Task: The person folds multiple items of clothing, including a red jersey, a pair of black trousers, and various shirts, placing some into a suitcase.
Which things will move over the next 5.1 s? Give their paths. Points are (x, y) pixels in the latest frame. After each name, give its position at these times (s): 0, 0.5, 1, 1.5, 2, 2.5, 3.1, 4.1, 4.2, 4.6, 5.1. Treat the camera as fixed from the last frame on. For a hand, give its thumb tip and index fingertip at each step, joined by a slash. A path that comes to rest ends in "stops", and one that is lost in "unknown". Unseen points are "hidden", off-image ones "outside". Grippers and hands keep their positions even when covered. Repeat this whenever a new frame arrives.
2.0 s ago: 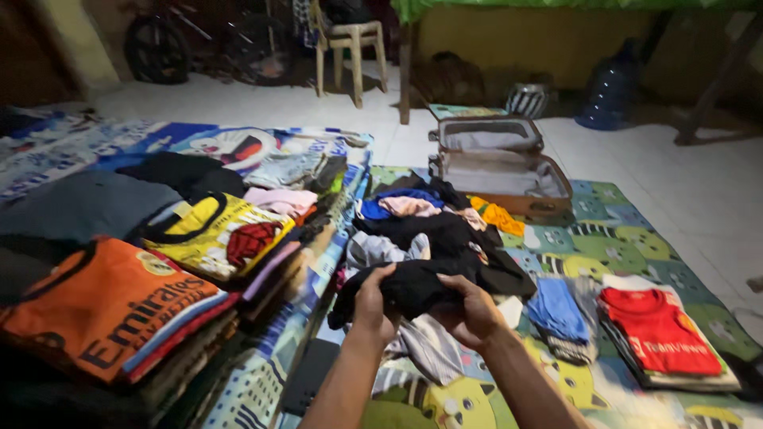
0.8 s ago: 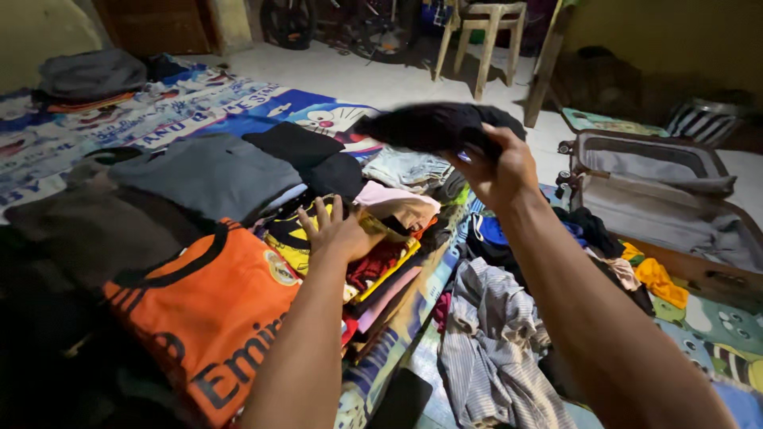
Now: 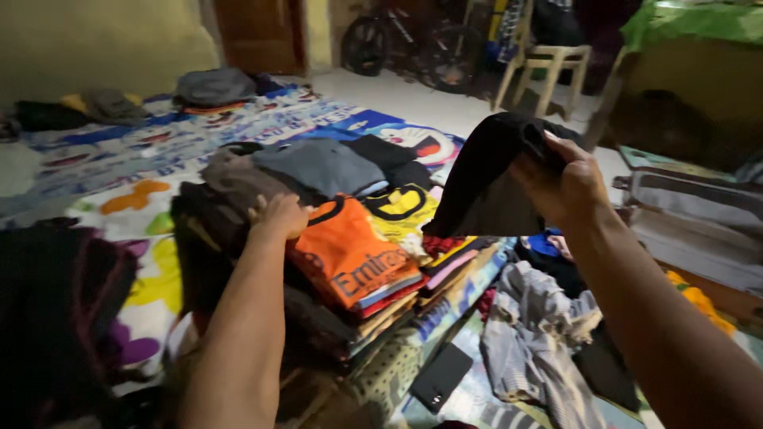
folded black garment: (498, 176) (369, 145) (264, 161) (254, 184) (245, 191) (245, 191) hidden hidden hidden hidden hidden
black trousers: (606, 363) (606, 363) (606, 363) (606, 363) (606, 363) (606, 363) (606, 363) (591, 319) (587, 330) (578, 424) (559, 403)
left hand: (312, 207)/(295, 196) (289, 219)/(274, 193) (294, 220)/(284, 222) (286, 234)/(277, 235) (250, 215)/(239, 216) (460, 228)/(457, 205) (504, 367)/(502, 338) (532, 378)/(547, 332) (522, 356)/(544, 341) (540, 412)/outside (499, 382)/(483, 354)
right hand: (550, 136)/(528, 128) (410, 83)/(396, 84) (306, 168)/(303, 169) (315, 186)/(317, 181) (370, 266)/(367, 252) (522, 321)/(520, 307) (598, 378)/(597, 375) (551, 382)/(546, 387) (566, 390)/(549, 386) (603, 394)/(617, 421) (638, 422)/outside

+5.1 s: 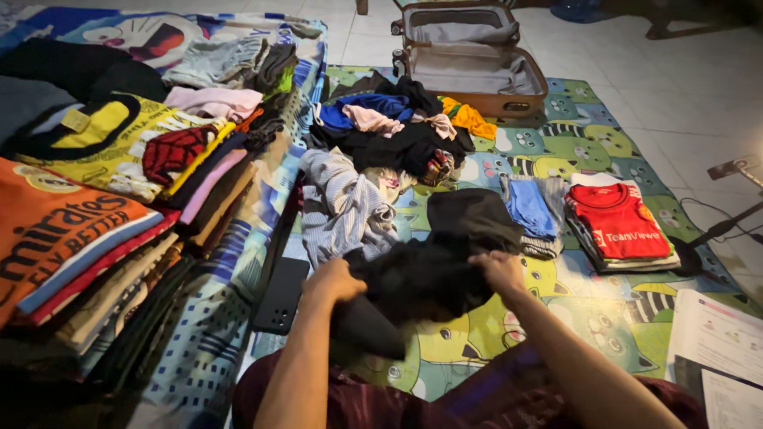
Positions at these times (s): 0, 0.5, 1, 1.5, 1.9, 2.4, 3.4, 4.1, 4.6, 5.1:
black trousers: (417, 276) (430, 267) (430, 282) (447, 294) (466, 296) (487, 298) (425, 252) (452, 265) (469, 290) (493, 285)
left hand: (362, 288)/(344, 268) (403, 288)/(391, 290) (394, 262)/(383, 266) (361, 246)/(365, 251) (390, 289)/(387, 269) (398, 262)/(404, 256) (326, 258)/(282, 266) (422, 282)/(415, 269) (414, 258)/(440, 275) (473, 327)/(457, 288)
right hand: (475, 260)/(484, 272) (474, 253)/(506, 215) (459, 275)/(464, 280) (534, 300)/(529, 302) (548, 292)/(543, 283) (505, 313)/(513, 289) (505, 195)/(508, 175) (467, 302)/(472, 282) (500, 287)/(488, 274) (498, 268)/(483, 267)

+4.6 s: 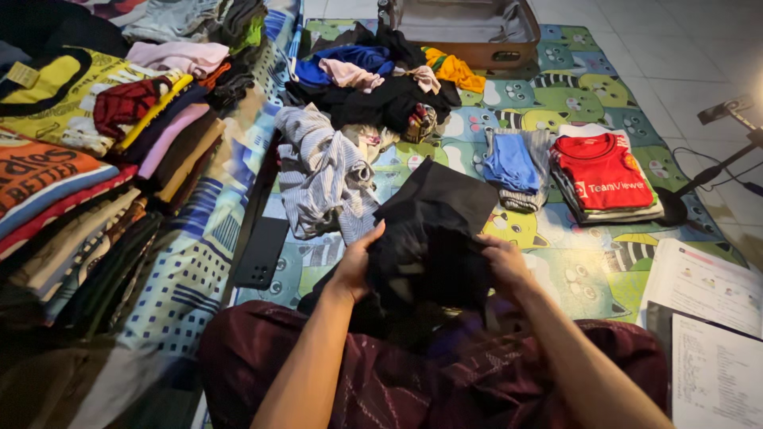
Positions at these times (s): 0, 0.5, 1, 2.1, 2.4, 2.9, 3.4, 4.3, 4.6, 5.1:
black trousers: (427, 250) (439, 241) (419, 252) (447, 266) (429, 272) (475, 243) (476, 238) (448, 243) (434, 233) (446, 231)
left hand: (384, 223)/(411, 240) (445, 291)/(431, 253) (394, 227)/(405, 228) (443, 214)/(470, 223) (413, 193)/(411, 197) (394, 208)/(377, 196) (395, 242)/(387, 226) (411, 262)/(382, 210) (415, 233)/(393, 235) (364, 218)/(375, 223)
right hand: (482, 253)/(470, 240) (472, 232)/(458, 231) (456, 256)/(454, 249) (451, 266)/(446, 257) (466, 268)/(461, 273) (585, 189)/(555, 190) (609, 180)/(632, 169) (435, 251)/(434, 256) (466, 205)/(456, 208) (524, 198)/(514, 198)

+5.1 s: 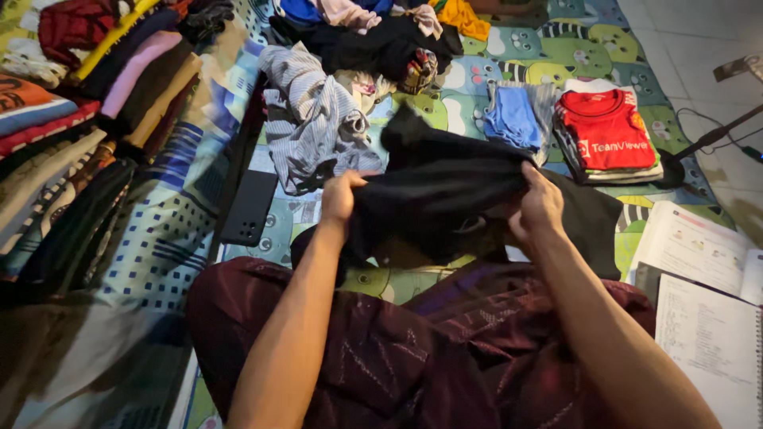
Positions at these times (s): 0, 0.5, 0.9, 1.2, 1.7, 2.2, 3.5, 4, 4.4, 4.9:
black trousers: (441, 197) (450, 216) (450, 218) (453, 225) (440, 221) (449, 248) (413, 237) (452, 48) (372, 165) (381, 177)
left hand: (354, 180)/(365, 186) (411, 223)/(380, 208) (407, 225)/(366, 203) (401, 213)/(399, 219) (358, 175)/(387, 174) (410, 229)/(409, 215) (440, 145)/(430, 130) (396, 91)/(394, 67) (365, 246)/(362, 233) (382, 254)/(376, 228)
right hand: (528, 164)/(516, 163) (506, 178)/(493, 172) (520, 174)/(487, 168) (526, 176)/(495, 171) (492, 193)/(512, 184) (412, 288)/(421, 279) (417, 256)/(416, 239) (454, 149)/(451, 149) (430, 226)/(431, 223) (425, 218)/(450, 215)

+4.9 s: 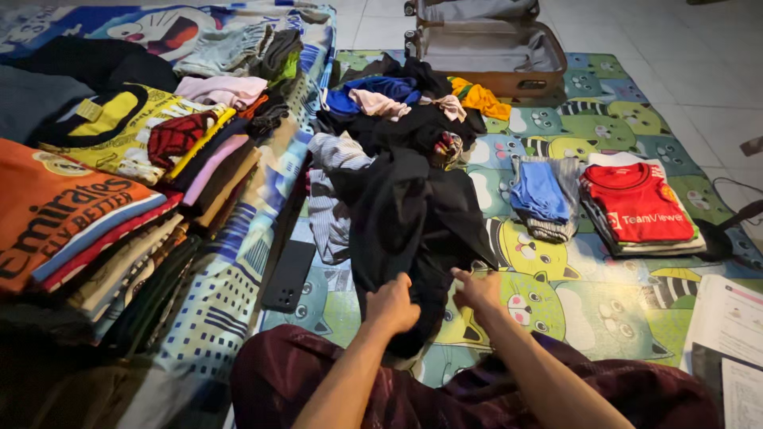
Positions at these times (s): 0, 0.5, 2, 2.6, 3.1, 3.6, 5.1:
black trousers: (411, 232) (421, 231) (450, 242) (457, 240) (449, 235) (447, 239) (439, 229)
left hand: (414, 305)/(407, 280) (373, 261)/(380, 258) (382, 283)/(378, 264) (429, 284)/(422, 277) (428, 285)/(427, 273) (428, 312)/(425, 307) (440, 264)/(458, 246)
right hand: (454, 270)/(479, 268) (542, 231)/(539, 235) (573, 293)/(573, 288) (544, 290)/(540, 271) (516, 294)/(520, 289) (501, 315)/(500, 310) (464, 260)/(466, 251)

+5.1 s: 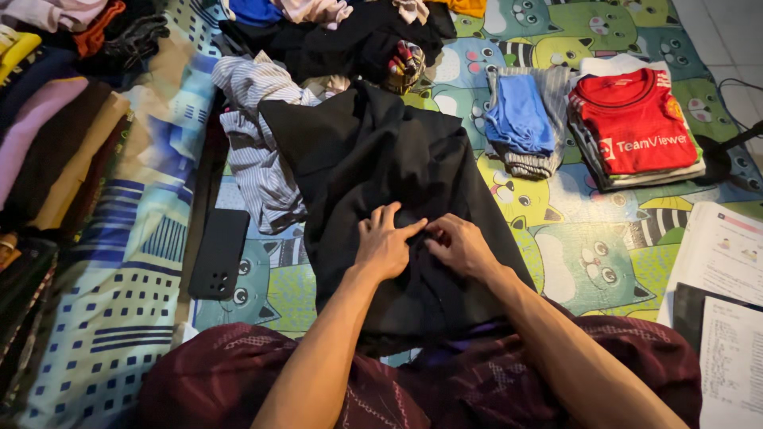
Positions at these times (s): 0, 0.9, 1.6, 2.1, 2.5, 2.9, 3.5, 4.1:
black trousers: (399, 203) (397, 204) (401, 208) (405, 222) (402, 219) (407, 220) (397, 234) (406, 211)
left hand: (402, 246)/(423, 223) (406, 238)/(424, 224) (410, 243)/(425, 219) (364, 328)/(325, 263) (338, 280)/(327, 280) (358, 275)/(314, 231) (410, 217)/(434, 211) (459, 257)/(443, 216)
right hand: (430, 243)/(432, 230) (430, 240)/(432, 236) (432, 326)/(435, 323) (498, 282)/(522, 254) (511, 275)/(510, 275) (520, 272)/(526, 256) (428, 279)/(440, 228) (490, 184)/(482, 178)

